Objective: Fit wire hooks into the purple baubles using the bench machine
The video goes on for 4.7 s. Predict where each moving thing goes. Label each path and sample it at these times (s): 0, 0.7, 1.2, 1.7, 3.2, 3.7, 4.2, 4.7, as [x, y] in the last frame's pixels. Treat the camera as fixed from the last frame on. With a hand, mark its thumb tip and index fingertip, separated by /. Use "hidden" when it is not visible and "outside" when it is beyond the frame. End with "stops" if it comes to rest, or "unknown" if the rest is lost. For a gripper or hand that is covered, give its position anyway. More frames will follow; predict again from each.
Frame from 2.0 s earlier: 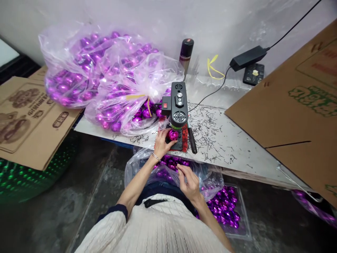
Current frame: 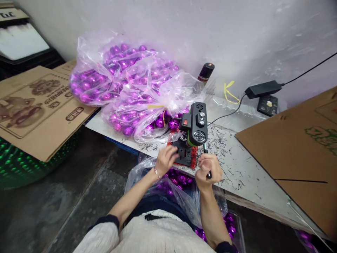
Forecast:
black press lever handle: [207, 167] [207, 165] [208, 164] [206, 166] [201, 169] [200, 167] [202, 163] [208, 161]
purple bauble: hidden [169, 134] [181, 147] [177, 146] [184, 149] [184, 148] [185, 147] [178, 178]
left hand: [176, 156]/[175, 147] [171, 135]/[168, 126] [184, 153]/[179, 139] [180, 152]/[175, 138] [187, 157]/[182, 142] [186, 156]/[183, 142] [188, 156]/[184, 142] [180, 185]/[178, 167]
right hand: [206, 160]/[199, 168] [206, 159]/[199, 167] [207, 158]/[201, 165] [205, 158]/[199, 164] [201, 164]/[195, 168] [201, 167]/[194, 168] [203, 164]/[195, 168] [208, 158]/[199, 165]

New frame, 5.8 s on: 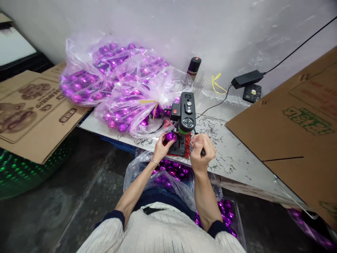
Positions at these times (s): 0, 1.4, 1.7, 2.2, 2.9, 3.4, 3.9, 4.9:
black press lever handle: [201, 146] [194, 152] [193, 153] [190, 153] [198, 150] stops
purple bauble: [171, 138] [177, 141] [177, 141] [178, 140] hidden hidden hidden hidden
purple bauble: hidden hidden hidden hidden hidden hidden [159, 112] [173, 139]
left hand: [174, 140]/[169, 133] [179, 147]/[175, 135] [179, 147]/[175, 136] [179, 146]/[175, 135] [174, 184]/[170, 173] [159, 115]/[161, 110] [161, 113]/[161, 108] [176, 143]/[171, 134]
right hand: [198, 138]/[191, 146] [192, 148]/[186, 153] [191, 152]/[186, 155] [188, 154]/[183, 156] [194, 144]/[189, 152] stops

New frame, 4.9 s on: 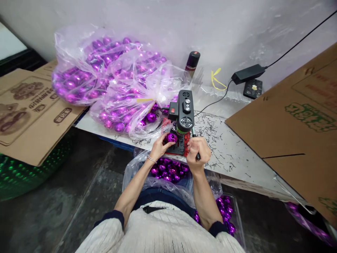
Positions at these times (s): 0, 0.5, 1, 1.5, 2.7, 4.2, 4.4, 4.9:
purple bauble: hidden hidden hidden hidden [152, 117] [176, 140] stops
left hand: [174, 142]/[170, 133] [178, 143]/[175, 132] [179, 143]/[175, 133] [179, 143]/[176, 134] [154, 116]/[151, 115] [179, 145]/[174, 134] stops
right hand: [193, 143]/[187, 150] [193, 144]/[187, 150] [191, 147]/[186, 152] [190, 153]/[184, 155] [194, 143]/[188, 151] [194, 143]/[189, 150] [190, 147]/[186, 153] [189, 153]/[184, 155]

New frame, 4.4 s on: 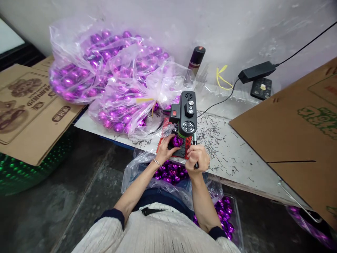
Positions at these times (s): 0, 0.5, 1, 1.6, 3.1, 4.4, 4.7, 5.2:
black press lever handle: [195, 157] [193, 157] [202, 154] [197, 156] [198, 157] [193, 157] [196, 156] [198, 156]
left hand: [179, 147]/[175, 135] [179, 147]/[175, 135] [179, 153]/[175, 139] [148, 126]/[151, 120] [177, 145]/[171, 135] [179, 147]/[176, 135] [180, 146]/[176, 134] [173, 164]/[171, 153]
right hand: [192, 152]/[187, 158] [191, 157]/[186, 159] [198, 148]/[190, 154] [195, 150]/[189, 157] [194, 150]/[188, 157] [191, 157]/[185, 159] [195, 152]/[187, 157] [195, 149]/[188, 156]

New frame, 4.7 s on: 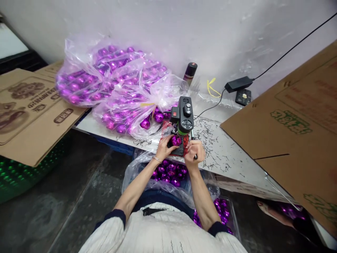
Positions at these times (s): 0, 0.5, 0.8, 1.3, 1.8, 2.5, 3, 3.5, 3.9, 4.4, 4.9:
black press lever handle: [194, 150] [196, 148] [195, 149] [200, 145] [200, 145] [194, 150] [191, 151] [198, 147] [197, 148] [196, 148] [202, 143]
purple bauble: [145, 124] [145, 124] [145, 122] [161, 133] [173, 138] [177, 140] [177, 139] [176, 140] hidden hidden hidden
purple bauble: [158, 117] [158, 117] [158, 117] [158, 117] [158, 117] [158, 117] [158, 117] [158, 117] [158, 117] [159, 115] [170, 140]
left hand: [179, 145]/[174, 134] [173, 162]/[171, 151] [149, 124]/[145, 118] [160, 131]/[160, 130] [177, 145]/[171, 133] [180, 146]/[175, 135] [179, 145]/[175, 135] [180, 147]/[175, 135] [180, 178]/[179, 163] [163, 114]/[159, 111] [172, 142]/[167, 136]
right hand: [193, 146]/[187, 151] [193, 143]/[188, 149] [193, 143]/[187, 150] [196, 138]/[191, 146] [196, 138]/[191, 145] [191, 146]/[187, 151] [191, 152]/[185, 154] [196, 142]/[189, 148] [195, 142]/[188, 149] [194, 143]/[188, 150] [198, 136]/[192, 144]

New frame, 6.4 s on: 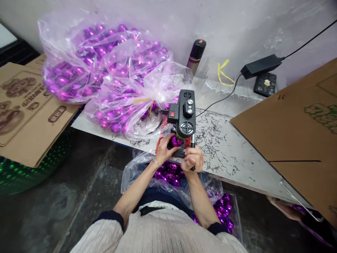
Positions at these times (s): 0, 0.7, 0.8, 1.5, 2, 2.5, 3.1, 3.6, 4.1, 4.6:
black press lever handle: [193, 159] [202, 156] [199, 158] [196, 158] [197, 158] [198, 159] [203, 155] [201, 157] [199, 158] [193, 159]
purple bauble: [176, 141] [174, 160] [175, 167] hidden hidden hidden hidden hidden hidden hidden
purple bauble: hidden hidden hidden hidden [153, 121] [161, 143] [165, 137] [174, 139] [177, 141] [177, 140]
left hand: [180, 147]/[175, 135] [178, 169]/[173, 150] [177, 179]/[176, 161] [171, 111]/[169, 112] [153, 120]/[154, 117] [157, 140]/[161, 138] [165, 136]/[162, 132] [177, 145]/[171, 134] [180, 147]/[175, 135] [179, 147]/[174, 135]
right hand: [190, 159]/[184, 160] [198, 147]/[190, 156] [197, 149]/[189, 158] [194, 151]/[187, 160] [194, 151]/[187, 159] [194, 151]/[188, 158] [199, 146]/[193, 156] [196, 149]/[190, 156] [194, 150]/[189, 158] [191, 158]/[185, 160]

